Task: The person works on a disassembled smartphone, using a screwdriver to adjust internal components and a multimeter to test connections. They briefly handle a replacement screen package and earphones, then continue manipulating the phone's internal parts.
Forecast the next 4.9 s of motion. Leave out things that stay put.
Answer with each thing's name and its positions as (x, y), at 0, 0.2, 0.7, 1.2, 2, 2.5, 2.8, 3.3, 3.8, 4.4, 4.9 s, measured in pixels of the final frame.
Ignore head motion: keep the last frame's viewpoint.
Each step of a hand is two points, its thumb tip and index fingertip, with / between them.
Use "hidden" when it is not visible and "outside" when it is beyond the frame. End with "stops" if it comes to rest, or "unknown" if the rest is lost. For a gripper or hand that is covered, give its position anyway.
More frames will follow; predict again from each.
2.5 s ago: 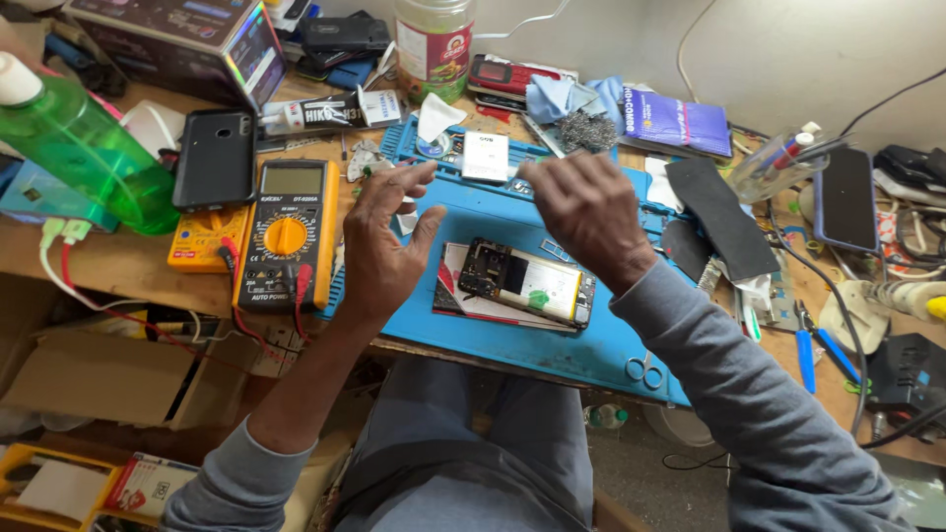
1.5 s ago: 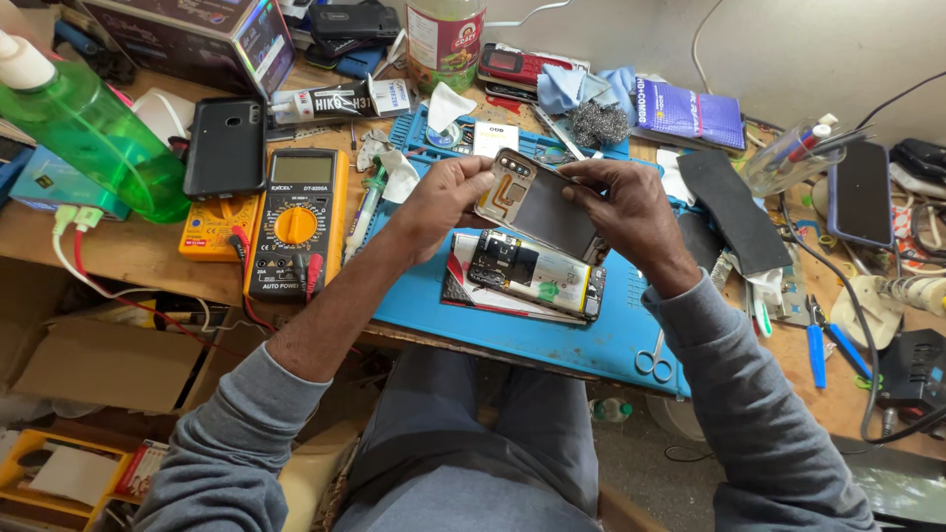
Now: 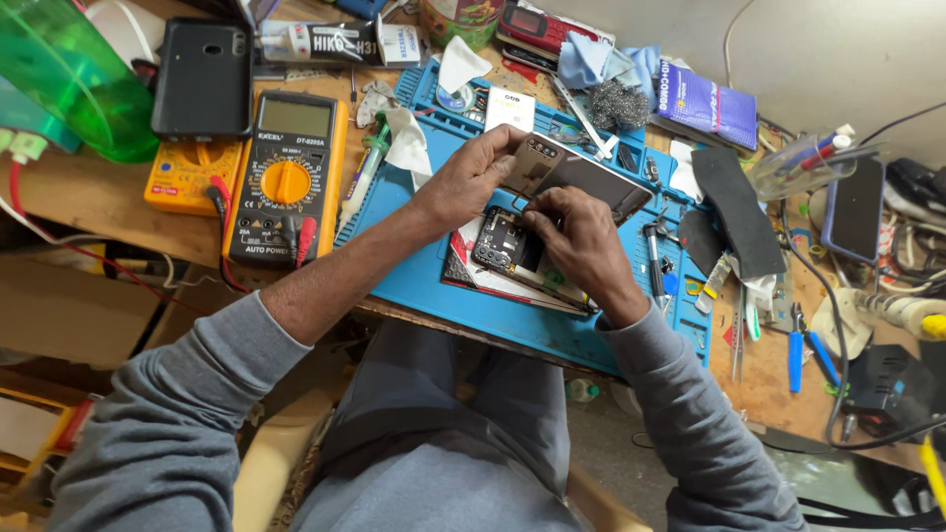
smartphone back cover: (576, 180) (578, 180) (576, 178) (578, 188) (577, 190) (576, 191) (577, 191) (576, 193) (574, 191) (575, 195) (568, 200)
left hand: (517, 160)/(538, 147) (512, 157)/(527, 143) (511, 160)/(522, 132) (510, 202)/(511, 193) (507, 216)/(511, 207) (511, 215)/(512, 208) (510, 215)/(511, 207) (509, 219)/(511, 211) (510, 216)/(511, 209) (509, 218)/(509, 210) (500, 227)/(502, 218)
right hand: (530, 215)/(535, 207) (530, 213)/(535, 207) (527, 220)/(529, 213) (536, 245)/(525, 212) (551, 229)/(536, 212) (547, 230)/(529, 213) (545, 234)/(524, 213) (551, 228)/(533, 207) (550, 234)/(532, 214) (538, 238)/(522, 217) (548, 237)/(529, 216)

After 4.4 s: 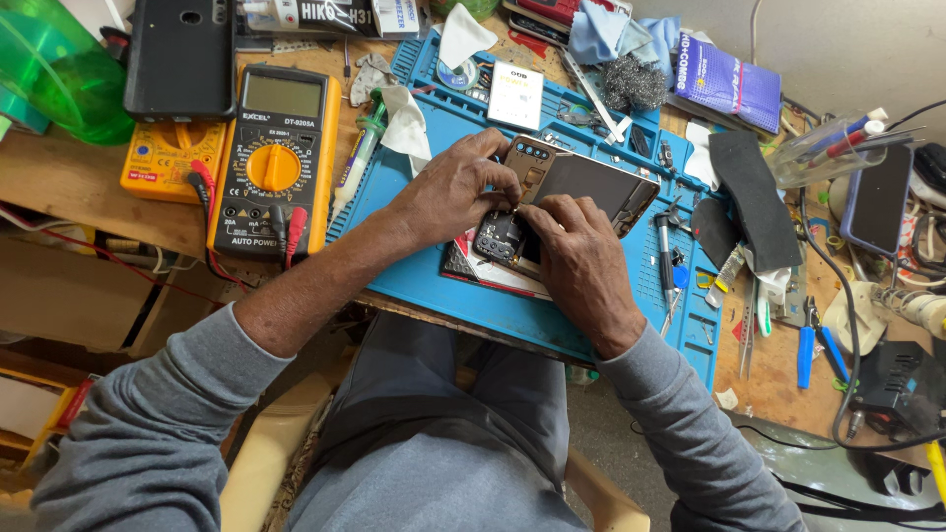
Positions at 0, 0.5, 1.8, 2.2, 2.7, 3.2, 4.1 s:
left hand: (509, 208)/(509, 199) (500, 218)/(502, 208) (501, 224)/(503, 214) stops

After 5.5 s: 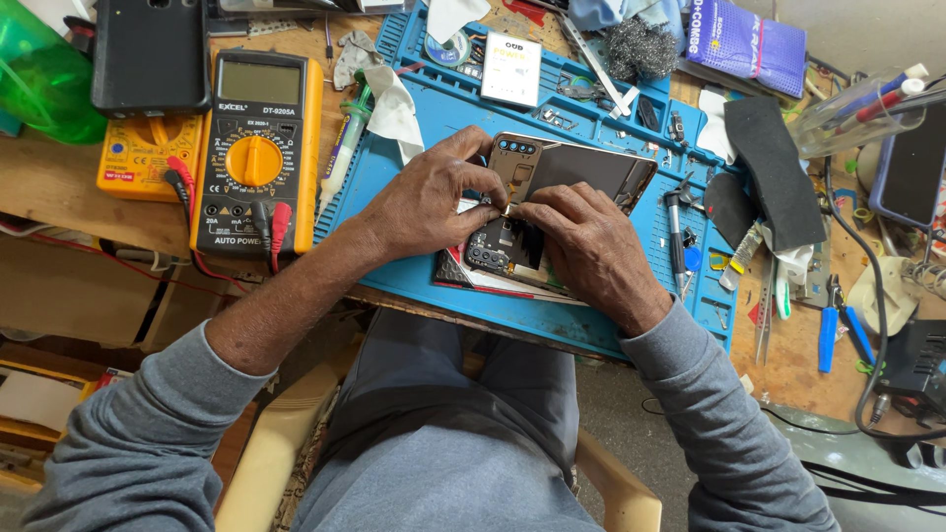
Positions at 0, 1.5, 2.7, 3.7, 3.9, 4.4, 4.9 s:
smartphone back cover: (571, 176) (575, 175) (572, 173) (576, 173) (572, 176) (564, 194) (567, 186)
left hand: (498, 217)/(498, 209) (500, 217)/(505, 204) (497, 219)/(503, 206) (499, 218)/(500, 205) (496, 219)/(502, 204) (472, 191)/(483, 179) (486, 177)/(504, 133)
right hand: (543, 230)/(517, 207) (555, 227)/(528, 204) (553, 224)/(533, 200) (551, 240)/(517, 211) (555, 227)/(529, 202) (613, 189)/(610, 162) (661, 182)/(669, 165)

